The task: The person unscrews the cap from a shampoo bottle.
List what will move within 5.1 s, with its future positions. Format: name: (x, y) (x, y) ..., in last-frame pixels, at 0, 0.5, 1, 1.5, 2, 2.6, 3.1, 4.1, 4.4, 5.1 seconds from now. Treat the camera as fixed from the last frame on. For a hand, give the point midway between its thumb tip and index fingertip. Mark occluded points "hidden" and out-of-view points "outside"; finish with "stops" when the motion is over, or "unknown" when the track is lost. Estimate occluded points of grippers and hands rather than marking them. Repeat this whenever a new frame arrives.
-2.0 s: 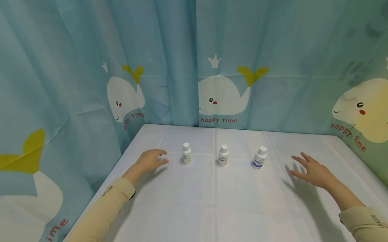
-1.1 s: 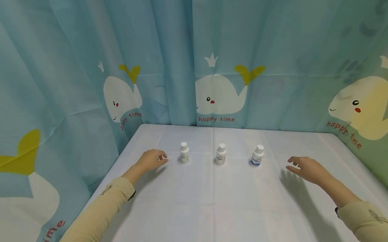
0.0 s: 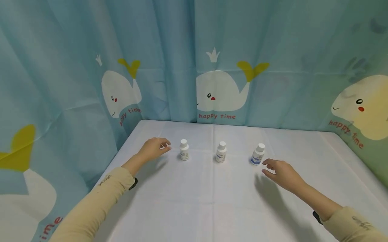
left hand: (170, 147) (174, 141) (180, 139) (181, 138) (180, 138) (182, 138) (184, 140) (185, 143) (185, 143) (189, 149)
right hand: (263, 170) (243, 172) (223, 175) (206, 173) (197, 164) (192, 151) (188, 147) (183, 151) (183, 151) (187, 158)

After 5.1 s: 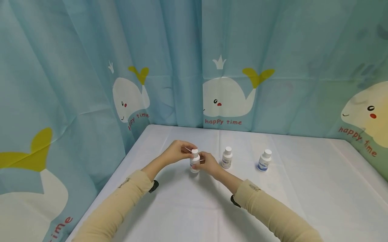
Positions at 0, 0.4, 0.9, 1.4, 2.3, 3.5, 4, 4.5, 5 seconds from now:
small white shampoo bottle: (195, 163) (199, 169) (208, 174) (217, 176) (222, 165) (230, 161) (229, 154) stops
white screw cap: (195, 152) (199, 156) (208, 161) (215, 164) (215, 152) (222, 148) (221, 143) stops
left hand: (195, 153) (199, 158) (209, 163) (216, 165) (215, 154) (223, 149) (222, 143) (223, 145) (226, 142)
right hand: (193, 162) (197, 167) (206, 172) (214, 175) (219, 166) (226, 158) (226, 152) stops

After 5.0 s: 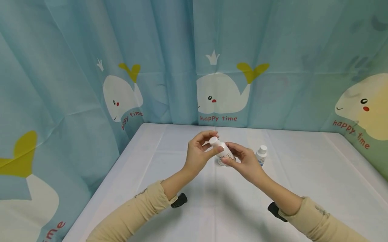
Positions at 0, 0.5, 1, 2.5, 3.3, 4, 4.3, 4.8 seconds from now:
small white shampoo bottle: (224, 153) (225, 156) (224, 166) (225, 164) (225, 161) stops
white screw cap: (215, 141) (216, 143) (215, 152) (216, 150) (218, 147) (215, 147) stops
left hand: (221, 140) (217, 143) (218, 151) (220, 151) (219, 144) (217, 148) (218, 146) (221, 144)
right hand: (222, 152) (223, 155) (222, 163) (222, 160) stops

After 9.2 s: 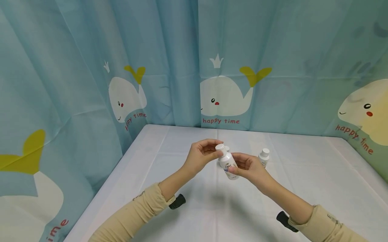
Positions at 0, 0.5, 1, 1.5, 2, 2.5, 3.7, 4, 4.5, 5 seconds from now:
white screw cap: (220, 148) (219, 148) (220, 149) (219, 151) (217, 152) (219, 152) (217, 152) (215, 152) (214, 154) (212, 153)
left hand: (223, 149) (222, 147) (222, 147) (221, 151) (221, 153) (218, 145) (219, 152) (218, 152) (216, 152) (213, 152)

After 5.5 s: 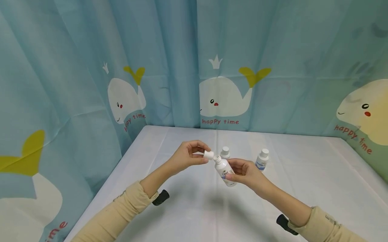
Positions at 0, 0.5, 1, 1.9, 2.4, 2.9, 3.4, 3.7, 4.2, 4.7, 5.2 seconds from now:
small white shampoo bottle: (226, 172) (226, 171) (225, 168) (212, 167) (205, 164) (198, 158) (191, 154) stops
white screw cap: (209, 155) (210, 157) (206, 162) (193, 171) (191, 177) (187, 182) (184, 186) (182, 185) (184, 187) stops
left hand: (209, 156) (208, 160) (207, 162) (195, 174) (191, 181) (187, 186) (185, 188) (183, 188) (184, 190) stops
right hand: (224, 170) (225, 169) (223, 166) (211, 167) (203, 164) (196, 158) (190, 155) stops

